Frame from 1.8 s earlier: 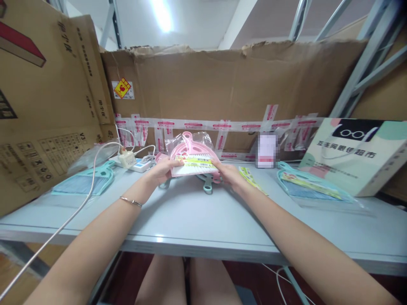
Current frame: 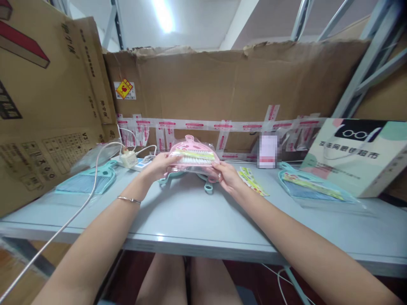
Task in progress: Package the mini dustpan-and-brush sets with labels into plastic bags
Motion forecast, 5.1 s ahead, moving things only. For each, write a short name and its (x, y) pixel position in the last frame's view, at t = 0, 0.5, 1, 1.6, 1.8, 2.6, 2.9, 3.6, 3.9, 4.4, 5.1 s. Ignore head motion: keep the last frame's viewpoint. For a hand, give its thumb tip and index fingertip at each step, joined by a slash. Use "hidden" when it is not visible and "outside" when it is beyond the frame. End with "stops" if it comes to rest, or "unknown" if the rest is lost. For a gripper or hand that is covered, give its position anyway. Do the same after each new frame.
pink dustpan-and-brush set with label: (193, 155) (196, 149) (196, 145) (196, 153) (194, 159) (194, 161) (188, 162) (191, 148) (193, 151) (194, 150) (192, 163)
clear plastic bag: (193, 156) (196, 152) (196, 148) (196, 155) (194, 161) (195, 166) (188, 165) (192, 151) (193, 154) (194, 153) (192, 166)
left hand: (184, 158)/(182, 160) (181, 158)/(181, 159) (175, 172)/(172, 132) (180, 161)/(181, 146) (181, 174)/(180, 147) (184, 165)/(181, 165) (166, 152)/(163, 143) (174, 153)/(174, 159) (176, 155)/(175, 159) (178, 157)/(167, 143) (181, 179)/(185, 167)
right hand: (210, 164)/(211, 160) (210, 162)/(214, 159) (216, 161)/(216, 157) (215, 160)/(216, 157) (214, 161)/(215, 158) (203, 165)/(211, 165) (209, 164)/(211, 161) (213, 159)/(213, 148) (202, 172)/(219, 145) (208, 161)/(227, 146) (208, 178)/(203, 166)

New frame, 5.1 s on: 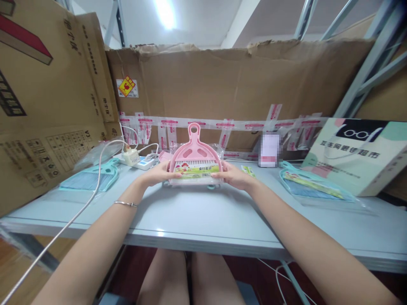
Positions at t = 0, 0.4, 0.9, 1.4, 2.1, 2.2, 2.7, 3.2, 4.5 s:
pink dustpan-and-brush set with label: (195, 161) (199, 155) (326, 181) (314, 181) (318, 184) stops
clear plastic bag: (195, 164) (200, 158) (329, 184) (316, 184) (320, 186) stops
pink mini dustpan: (165, 158) (165, 158) (165, 158) (165, 158) (175, 161) (173, 162) (163, 145) (197, 165) (193, 175)
pink mini brush: (214, 173) (214, 173) (214, 173) (214, 173) (217, 168) (216, 169) (218, 170) (237, 150) (194, 170)
left hand: (184, 177)/(187, 165) (188, 169)/(187, 160) (187, 159)/(185, 159) (176, 150)/(178, 154) (172, 170)/(164, 173) (171, 173)/(163, 174) (151, 137)/(141, 129) (186, 133)/(190, 133) (191, 147)/(195, 145)
right hand: (211, 176)/(206, 165) (216, 160)/(215, 157) (347, 184)/(347, 183) (333, 177)/(337, 178) (227, 166)/(231, 170) (228, 171)/(226, 172) (228, 176)/(226, 175) (233, 160)/(237, 160) (202, 160)/(203, 159)

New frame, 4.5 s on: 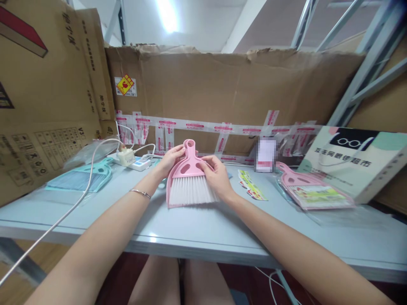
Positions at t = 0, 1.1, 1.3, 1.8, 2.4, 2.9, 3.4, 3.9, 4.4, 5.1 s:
pink mini dustpan: (189, 177) (199, 176) (201, 175) (200, 175) (200, 174) (197, 171) (197, 171) (192, 169) (198, 170) (200, 165)
pink mini brush: (191, 173) (201, 174) (203, 173) (202, 173) (202, 172) (198, 170) (197, 170) (191, 168) (197, 168) (198, 163)
yellow-green paper label: (251, 185) (251, 185) (251, 185) (251, 185) (251, 185) (251, 183) (232, 182) (204, 181) (198, 172) (198, 164)
left hand: (188, 149)/(193, 147) (203, 159)/(202, 157) (204, 164)/(195, 167) (204, 163)/(202, 162) (204, 164)/(205, 162) (200, 160)/(197, 160) (199, 160)/(198, 159) (197, 159)/(193, 162) (199, 162)/(194, 161) (198, 162)/(194, 154)
right hand: (199, 162)/(200, 161) (203, 165)/(205, 166) (206, 164)/(206, 165) (206, 165)/(201, 162) (206, 164)/(202, 160) (246, 184)/(257, 184) unknown

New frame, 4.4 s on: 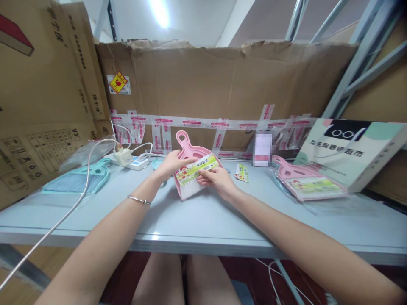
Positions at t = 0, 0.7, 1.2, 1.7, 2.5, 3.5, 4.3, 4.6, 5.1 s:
pink mini dustpan: (195, 167) (197, 162) (198, 165) (201, 159) (206, 155) (225, 148) stops
pink mini brush: (194, 165) (195, 160) (197, 163) (200, 157) (205, 153) (225, 146) stops
yellow-green paper label: (196, 169) (195, 161) (197, 163) (201, 158) (207, 154) (228, 146) stops
clear plastic bag: hidden hidden (79, 156) (97, 135) (120, 107) (171, 168) (170, 167) (171, 166) (168, 142)
right hand: (195, 170)/(199, 174) (204, 161)/(206, 161) (199, 166)/(202, 162) (201, 162)/(206, 157) (208, 158)/(212, 153) (226, 151)/(231, 147) stops

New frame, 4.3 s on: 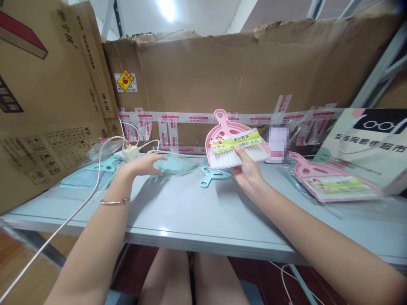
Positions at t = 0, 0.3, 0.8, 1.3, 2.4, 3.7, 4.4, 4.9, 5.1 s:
pink mini dustpan: (234, 143) (233, 143) (236, 141) (235, 142) (238, 142) (240, 207) (219, 177) (213, 174) (211, 173)
pink mini brush: (233, 141) (233, 142) (234, 140) (234, 140) (237, 140) (236, 201) (219, 176) (211, 172) (210, 172)
yellow-green paper label: (235, 141) (235, 141) (237, 139) (237, 139) (239, 138) (240, 196) (219, 173) (211, 174) (208, 176)
clear plastic bag: (177, 164) (177, 163) (174, 138) (166, 176) (167, 132) (217, 164) (207, 150) (201, 155) (198, 157)
left hand: (160, 175)/(166, 162) (171, 164)/(171, 167) (161, 145)/(157, 145) (145, 145)/(140, 143) (151, 141)/(132, 120) (194, 162)/(193, 166) (206, 160)/(200, 165) (195, 159)/(193, 164) (196, 161)/(193, 166)
right hand: (233, 147)/(239, 143) (233, 147)/(239, 143) (235, 146)/(241, 141) (234, 147)/(241, 140) (237, 145)/(243, 139) (244, 200)/(241, 193) (220, 177)/(225, 172) (212, 176)/(216, 169) (209, 178)/(212, 170)

